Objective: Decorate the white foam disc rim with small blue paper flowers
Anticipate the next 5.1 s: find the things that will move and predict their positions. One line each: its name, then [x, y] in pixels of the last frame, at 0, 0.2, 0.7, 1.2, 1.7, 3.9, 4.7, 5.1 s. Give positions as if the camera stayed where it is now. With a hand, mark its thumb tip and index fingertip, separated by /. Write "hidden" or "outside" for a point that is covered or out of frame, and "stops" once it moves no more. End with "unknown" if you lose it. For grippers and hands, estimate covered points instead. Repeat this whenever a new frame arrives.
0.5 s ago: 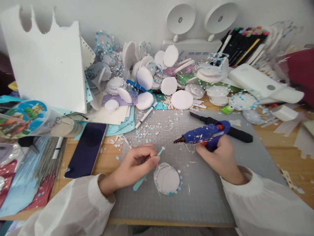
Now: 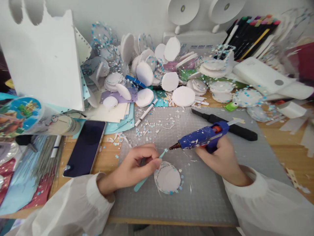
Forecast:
blue hot glue gun: [204, 136] [203, 137] [202, 138] [203, 139] [213, 126] [226, 122] stops
teal tweezers: [150, 171] [149, 171] [149, 171] [149, 172] [150, 172] [148, 167] [221, 135] [195, 139]
tiny pale paper flower: [166, 150] [167, 150] [166, 151] [166, 151] [165, 150] [156, 140] [180, 138] [178, 157]
left hand: [161, 160]/[155, 172] [162, 160]/[155, 172] [163, 160]/[154, 172] [162, 160]/[153, 173] [163, 160]/[155, 172] [155, 150]/[158, 162] [163, 156]/[166, 159] [164, 163]/[163, 169]
right hand: [197, 143]/[204, 148] [197, 144]/[203, 148] [196, 144]/[204, 151] [196, 142]/[203, 142] [207, 128]/[216, 127] [212, 171]/[198, 167] [196, 139]/[197, 137] [188, 143]/[190, 143]

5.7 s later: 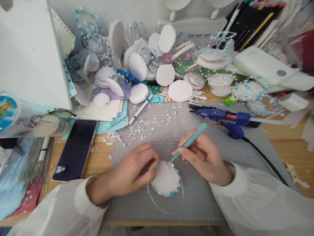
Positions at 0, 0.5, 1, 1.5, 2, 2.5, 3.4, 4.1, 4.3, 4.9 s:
teal tweezers: [189, 142] [188, 144] [184, 142] [182, 142] [185, 139] [216, 130] [216, 141] [183, 144] [169, 139] [194, 150]
white foam disc with flower-trimmed wire rim: [166, 179] [164, 178] [164, 178] [163, 176] [164, 175] [161, 173] [161, 175] [164, 186] [163, 184] [162, 181]
left hand: [154, 164]/[153, 170] [154, 165]/[154, 170] [155, 164]/[154, 170] [155, 165]/[154, 171] [154, 164]/[153, 170] [151, 161]/[151, 167] [155, 161]/[154, 168] [164, 170]/[160, 176] [164, 171]/[158, 178] [156, 154]/[160, 154]
right hand: [180, 149]/[182, 148] [178, 152]/[180, 149] [176, 150]/[178, 147] [175, 149]/[176, 147] [178, 146]/[179, 143] [199, 136]/[204, 130] [192, 137]/[197, 135] [170, 143]/[176, 146] [161, 140]/[165, 143] [184, 152]/[195, 154]

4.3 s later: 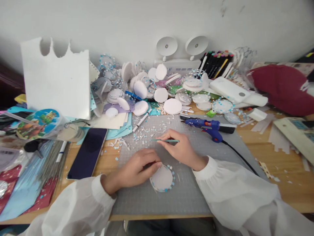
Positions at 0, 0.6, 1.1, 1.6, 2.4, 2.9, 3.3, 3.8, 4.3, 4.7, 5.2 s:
blue hot glue gun: [205, 125] [205, 125] [205, 125] [205, 125] [205, 125] [205, 125] [205, 125] [205, 125] [207, 127] [193, 130] [189, 138]
teal tweezers: [165, 140] [182, 146] [179, 151] [178, 150] [183, 139] [186, 151] [155, 164] [144, 172] [140, 166] [143, 168] [144, 170]
tiny blue paper flower: hidden [158, 149] [156, 151] [156, 152] [165, 142] [159, 138] [144, 141] [149, 145] [152, 142] [155, 145] [156, 148]
left hand: [162, 164]/[158, 172] [156, 150]/[159, 152] [156, 153]/[159, 153] [156, 154]/[158, 155] [157, 155]/[158, 158] [151, 147]/[148, 162] [150, 151]/[146, 164] [149, 154]/[139, 164] [149, 149]/[142, 160] [152, 152]/[141, 162] [153, 157]/[142, 163]
right hand: [159, 142]/[162, 144] [175, 148]/[183, 149] [172, 154]/[178, 153] [171, 152]/[179, 151] [181, 139]/[187, 139] [176, 150]/[178, 151] [155, 162]/[149, 169] [220, 141]/[228, 135] [206, 135]/[210, 134] [185, 139]/[194, 142] [186, 146]/[193, 153]

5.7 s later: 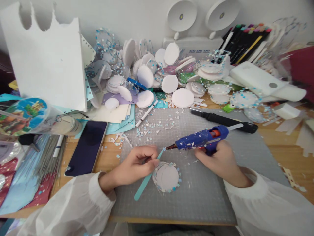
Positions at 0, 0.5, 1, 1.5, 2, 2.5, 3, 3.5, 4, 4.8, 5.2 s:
blue hot glue gun: [203, 139] [202, 139] [203, 138] [225, 127] [228, 132] stops
teal tweezers: [149, 174] [149, 175] [149, 175] [149, 176] [150, 177] [152, 172] [159, 167] [197, 136] [205, 134] [198, 147] [197, 148]
tiny blue paper flower: [164, 149] [164, 149] [164, 149] [163, 149] [162, 149] [155, 141] [149, 136] [173, 146] [185, 145] [173, 160] [171, 160]
left hand: [159, 160]/[145, 166] [159, 161]/[145, 166] [160, 160]/[146, 167] [160, 160]/[145, 168] [161, 161]/[146, 168] [155, 152]/[146, 164] [154, 146]/[146, 161] [163, 167]/[158, 171] [158, 159]/[145, 167] [156, 160]/[142, 167] [156, 160]/[142, 166]
right hand: [198, 147]/[208, 156] [198, 147]/[208, 157] [197, 144]/[207, 153] [217, 132]/[222, 130] [221, 141]/[226, 138] unknown

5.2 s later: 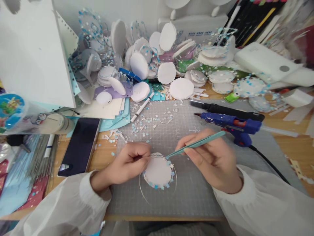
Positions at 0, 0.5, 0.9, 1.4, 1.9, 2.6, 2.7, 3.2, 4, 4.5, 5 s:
teal tweezers: [196, 144] [195, 142] [187, 142] [186, 142] [186, 141] [264, 123] [248, 128] [193, 145] [184, 153] [193, 132] [191, 131]
white foam disc with flower-trimmed wire rim: [158, 171] [159, 171] [159, 172] [159, 173] [159, 172] [161, 179] [164, 179] [159, 173] [166, 170] stops
left hand: [151, 157]/[136, 165] [152, 156]/[136, 165] [154, 158]/[136, 167] [154, 158]/[136, 167] [153, 159]/[136, 166] [156, 172]/[139, 175] [158, 172]/[143, 177] [159, 168]/[142, 170] [156, 157]/[153, 159] [140, 138]/[134, 154] [155, 156]/[160, 146]
right hand: [186, 149]/[188, 151] [187, 146]/[186, 146] [183, 145]/[184, 146] [182, 145]/[183, 145] [182, 144]/[183, 144] [241, 125]/[247, 117] [228, 129]/[229, 123] [193, 146]/[187, 144] [183, 154]/[177, 152] [202, 127]/[199, 129] [200, 127]/[197, 130]

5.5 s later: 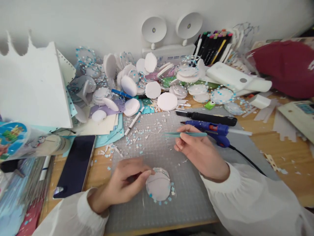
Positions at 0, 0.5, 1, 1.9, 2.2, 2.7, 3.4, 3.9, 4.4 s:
teal tweezers: [186, 134] [166, 151] [172, 149] [175, 151] [174, 153] [175, 153] [174, 152] [174, 152] [181, 146]
tiny blue paper flower: hidden hidden [133, 152] [150, 161] [150, 162] [150, 160] [149, 159] [150, 160] [155, 152]
left hand: [148, 172]/[154, 176] [121, 153]/[129, 153] [130, 153]/[137, 154] [148, 163]/[150, 161] [149, 164]/[151, 161] [147, 162]/[151, 161] [145, 159]/[149, 161] [147, 161]/[151, 163] [143, 159]/[145, 166]
right hand: [182, 133]/[179, 132] [160, 154]/[163, 153] [166, 151]/[170, 151] [171, 154]/[176, 153] [170, 155]/[174, 155] [169, 156]/[172, 155] [171, 155]/[174, 154] [170, 154]/[174, 155] [178, 147]/[184, 147]

